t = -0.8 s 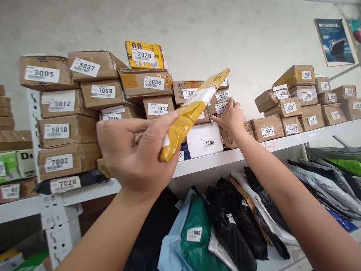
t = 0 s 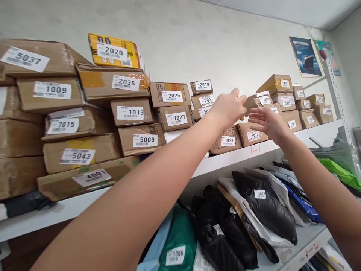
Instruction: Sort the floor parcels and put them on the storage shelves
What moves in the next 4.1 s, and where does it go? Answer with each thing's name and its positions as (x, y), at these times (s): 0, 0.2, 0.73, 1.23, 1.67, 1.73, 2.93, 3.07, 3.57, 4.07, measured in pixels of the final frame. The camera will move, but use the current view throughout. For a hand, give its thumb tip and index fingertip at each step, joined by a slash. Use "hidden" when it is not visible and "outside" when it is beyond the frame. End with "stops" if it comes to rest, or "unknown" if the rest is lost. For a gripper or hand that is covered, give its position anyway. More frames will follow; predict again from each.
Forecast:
yellow flat parcel 2031: (243, 115) (238, 114) (229, 113) stops
taped cardboard box 4009: (258, 100) (258, 100) (258, 100) (258, 100) (258, 100) (258, 100) (281, 76) (284, 73) (267, 76) (238, 94)
cardboard box 3031: (273, 111) (273, 111) (273, 111) (273, 111) (273, 111) (273, 111) (271, 108) (272, 104) (248, 110) (243, 110)
left hand: (235, 111)/(237, 118) (239, 118)/(239, 124) (216, 123)/(210, 110) (224, 129)/(214, 111) (223, 130)/(214, 112) (223, 129)/(213, 110) (265, 118)/(266, 103) (265, 110)/(267, 96) (244, 118)/(244, 104) (273, 156)/(271, 159)
right hand: (255, 107)/(252, 112) (247, 120)/(246, 114) (231, 120)/(231, 119) (225, 116)/(227, 117) (259, 113)/(264, 106) (263, 114)/(273, 105) unknown

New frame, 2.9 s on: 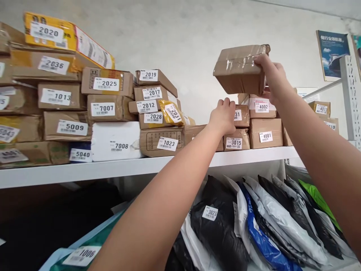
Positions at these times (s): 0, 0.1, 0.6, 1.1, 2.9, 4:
taped cardboard box 4009: (246, 70) (254, 67) (227, 71) (193, 92) stops
cardboard box 3031: (238, 115) (238, 110) (204, 113) (198, 112) stops
left hand: (229, 127)/(234, 108) (228, 117)/(233, 99) (195, 123)/(203, 105) (179, 190)/(180, 192) outside (283, 151)/(287, 138)

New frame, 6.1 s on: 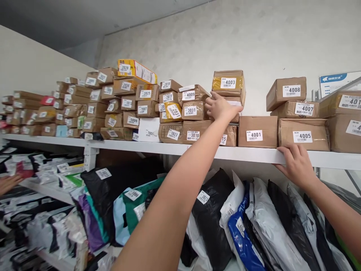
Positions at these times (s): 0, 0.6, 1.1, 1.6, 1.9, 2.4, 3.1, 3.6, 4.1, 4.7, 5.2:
pair of taped cardboard boxes 4002 and 4003: (228, 93) (230, 100) (229, 98) (226, 101) stops
pair of small cardboard boxes 4007 and 4008: (292, 99) (292, 99) (292, 99) (292, 99) (292, 97) (283, 96) (259, 94) (265, 95) (270, 94) (241, 39) (226, 57)
pair of cardboard boxes 4010 and 4013: (345, 122) (345, 122) (345, 122) (351, 121) (355, 123) stops
left hand: (238, 112)/(212, 92) (240, 115)/(213, 101) (248, 114)/(229, 93) (261, 129)/(263, 119) (258, 128)/(259, 122) (255, 132)/(259, 131) (245, 132)/(250, 126) (233, 160)/(240, 154) (224, 170)/(229, 154) (228, 170)/(229, 151) (225, 165)/(229, 152)
right hand: (275, 160)/(276, 149) (275, 159)/(276, 149) outside (360, 107)/outside (288, 107)/(324, 87) (277, 108)/(304, 90) (251, 106)/(279, 88) (252, 99)/(279, 89) (261, 97)/(287, 89) (225, 43)/(253, 26) (209, 68)/(233, 51)

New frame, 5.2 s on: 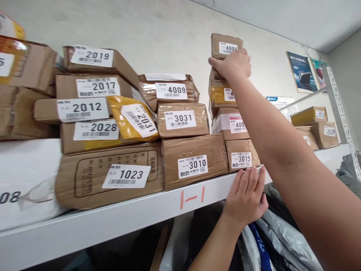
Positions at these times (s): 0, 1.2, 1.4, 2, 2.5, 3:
cardboard box 4005: (306, 140) (306, 140) (306, 140) (306, 140) (303, 134) (298, 136)
pair of cardboard boxes 4010 and 4013: (319, 127) (316, 123) (314, 123) (324, 122) (333, 120) (333, 120)
left hand: (262, 191)/(263, 170) (264, 179)/(275, 159) (266, 175)/(274, 156) (290, 143)/(282, 136) (305, 148)/(301, 146) (280, 139)/(268, 122)
right hand: (208, 61)/(238, 53) (304, 114)/(326, 103) (308, 127)/(324, 116) (318, 124)/(337, 113) (288, 135)/(298, 123) (287, 130)/(292, 126)

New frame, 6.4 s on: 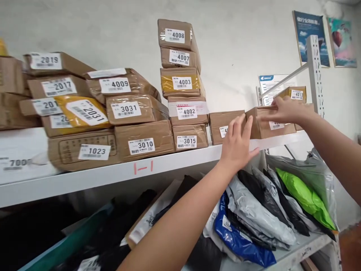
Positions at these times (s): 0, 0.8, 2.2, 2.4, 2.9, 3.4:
cardboard box 4005: (272, 122) (237, 93) (225, 96) stops
pair of cardboard boxes 4010 and 4013: (296, 104) (296, 104) (262, 112) (262, 111) (274, 89) (236, 53)
left hand: (256, 146)/(252, 119) (231, 108)/(227, 70) (253, 144)/(256, 137) (253, 144)/(255, 136) (249, 153)/(248, 142) (248, 152)/(247, 145)
right hand: (261, 128)/(267, 105) (241, 110)/(244, 74) (252, 121)/(268, 108) (246, 125)/(268, 106) (265, 100)/(286, 81) (227, 59)/(247, 44)

